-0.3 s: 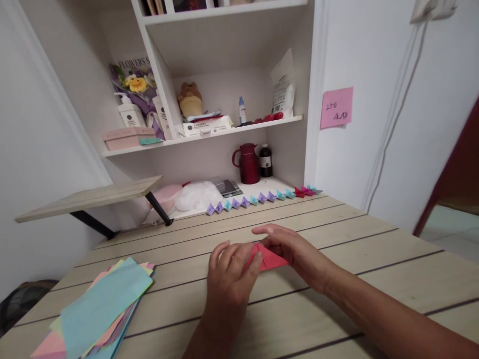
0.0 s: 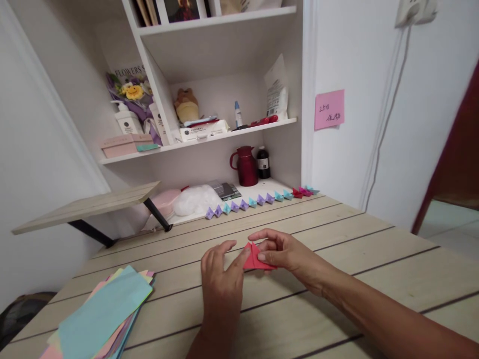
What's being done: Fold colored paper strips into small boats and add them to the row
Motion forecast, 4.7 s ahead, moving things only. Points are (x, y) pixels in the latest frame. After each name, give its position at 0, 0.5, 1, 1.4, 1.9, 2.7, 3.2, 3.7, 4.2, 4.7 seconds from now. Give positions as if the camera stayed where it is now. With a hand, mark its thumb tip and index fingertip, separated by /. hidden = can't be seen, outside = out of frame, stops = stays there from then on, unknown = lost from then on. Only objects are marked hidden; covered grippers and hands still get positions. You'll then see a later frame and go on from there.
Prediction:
red folded origami paper: (254, 258) (252, 255) (252, 255) (253, 256) (254, 268) (240, 258) (248, 261) (258, 262) (260, 257) (269, 254)
left hand: (234, 263)/(250, 250) (238, 263)/(239, 245) (235, 258)/(230, 239) (244, 266)/(247, 247) (253, 268)/(250, 256) (239, 255)/(243, 252) (244, 257)/(251, 256) (251, 259)/(261, 266) (236, 258)/(227, 254) (241, 256)/(237, 248)
right hand: (258, 255)/(251, 241) (259, 245)/(257, 237) (259, 243)/(257, 238) (260, 243)/(257, 239) (257, 265)/(249, 251) (252, 261)/(245, 247) (253, 258)/(250, 258) (258, 263)/(253, 253) (262, 255)/(261, 244) (260, 249)/(260, 244)

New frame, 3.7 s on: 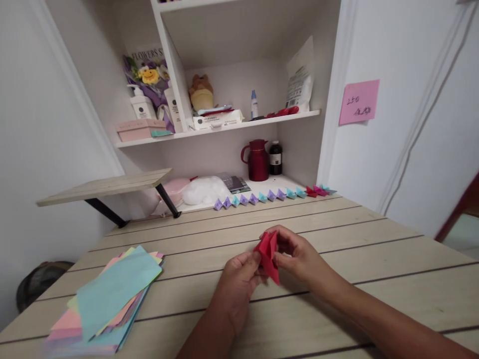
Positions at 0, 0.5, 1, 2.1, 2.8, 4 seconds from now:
red folded origami paper: (269, 254) (270, 250) (280, 248) (262, 253) (263, 271) (260, 248)
left hand: (263, 251)/(271, 259) (245, 249)/(237, 244) (251, 247)/(246, 239) (253, 257)/(258, 258) (257, 248)/(260, 252) (259, 259)/(255, 239)
right hand: (269, 255)/(264, 245) (273, 249)/(271, 238) (272, 242)/(271, 237) (265, 259)/(260, 240) (264, 254)/(270, 256) (266, 255)/(261, 241)

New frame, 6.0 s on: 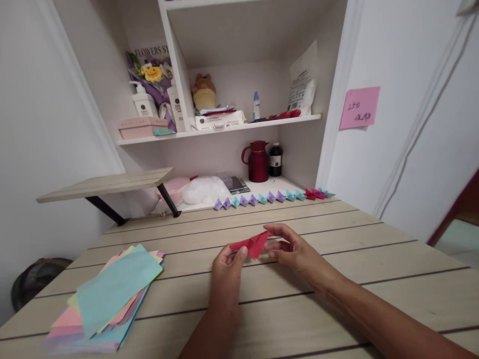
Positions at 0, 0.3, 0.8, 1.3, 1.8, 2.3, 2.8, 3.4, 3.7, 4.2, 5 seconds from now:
red folded origami paper: (253, 245) (250, 246) (266, 252) (260, 253) (261, 256) (259, 257) (261, 245) (258, 246) (263, 256) (271, 259) (272, 263)
left hand: (249, 246)/(247, 244) (245, 245)/(245, 243) (259, 253)/(258, 254) (255, 254)/(255, 253) (260, 253)/(259, 255) (262, 256)/(261, 250) (247, 242)/(249, 240) (254, 249)/(255, 256) (255, 252)/(259, 262) (261, 255)/(263, 266) (264, 258)/(264, 269)
right hand: (269, 249)/(267, 229) (269, 246)/(268, 224) (273, 236)/(279, 238) (265, 256)/(266, 258) (265, 255)/(270, 264) (264, 257)/(272, 265) (266, 245)/(271, 256) (265, 245)/(270, 261) (283, 230)/(270, 231) (271, 246)/(264, 241) (273, 252)/(265, 250)

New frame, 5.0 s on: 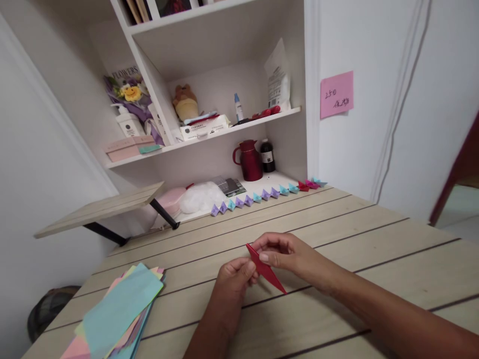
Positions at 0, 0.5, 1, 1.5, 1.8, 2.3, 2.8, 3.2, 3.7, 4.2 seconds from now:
red folded origami paper: (263, 267) (266, 267) (265, 265) (262, 266) (268, 273) (268, 285) (261, 286) (264, 283) (268, 292) (270, 293)
left hand: (257, 262)/(259, 273) (257, 265)/(259, 277) (255, 265)/(257, 277) (256, 262)/(257, 270) (258, 272)/(263, 277) (254, 277)/(259, 268) (224, 262)/(225, 251) (266, 292)/(259, 280) (265, 298)/(264, 290) (261, 300)/(264, 298)
right hand: (259, 258)/(254, 256) (261, 255)/(256, 255) (262, 250)/(258, 250) (264, 268)/(253, 255) (272, 272)/(263, 267) (277, 281)/(268, 278) (272, 279)/(267, 277) (271, 279)/(267, 274) (282, 298)/(270, 288) (273, 279)/(264, 286)

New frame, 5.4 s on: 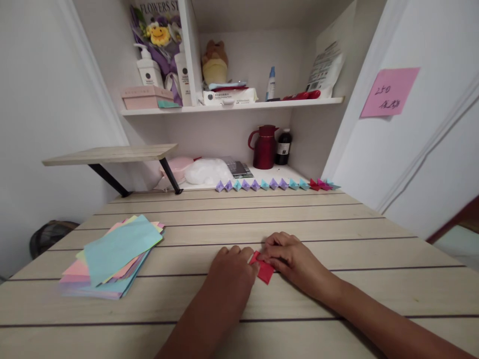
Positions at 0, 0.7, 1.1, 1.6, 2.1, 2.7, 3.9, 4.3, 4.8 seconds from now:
red folded origami paper: (263, 268) (261, 269) (263, 268) (261, 268) (259, 266) (255, 262) (255, 269) (258, 274) (254, 243)
left hand: (250, 277)/(256, 274) (257, 286)/(263, 266) (258, 276)/(261, 271) (254, 262)/(256, 266) (254, 261)/(249, 262) (242, 256)/(247, 240) (247, 269)/(244, 261) (249, 274)/(249, 260) (247, 247)/(244, 253)
right hand: (266, 259)/(261, 265) (268, 275)/(256, 265) (268, 277)/(259, 264) (266, 257)/(258, 259) (263, 257)/(260, 248) (261, 253)/(259, 252) (257, 263)/(251, 252) (264, 272)/(256, 265) (248, 254)/(245, 231)

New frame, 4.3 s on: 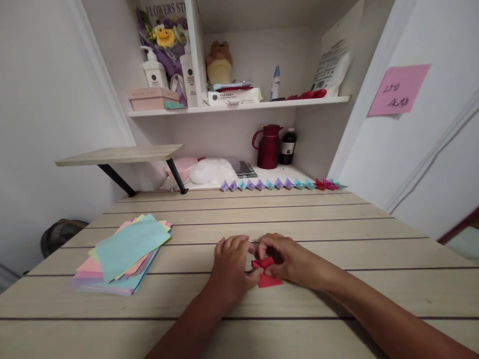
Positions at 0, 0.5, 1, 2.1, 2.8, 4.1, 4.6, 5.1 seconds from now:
red folded origami paper: (266, 272) (262, 241) (258, 241) (252, 250) (254, 253) (261, 258) (257, 254) (254, 250)
left hand: (257, 273)/(257, 259) (255, 246)/(252, 251) (257, 243)/(252, 246) (248, 262)/(257, 258) (243, 263)/(253, 262) (252, 269)/(264, 267) (239, 271)/(264, 264) (234, 268)/(249, 254)
right hand: (272, 270)/(265, 263) (257, 252)/(253, 230) (261, 249)/(258, 247) (265, 256)/(256, 258) (262, 255)/(262, 260) (262, 240)/(270, 257) (270, 255)/(265, 250) (266, 251)/(265, 259)

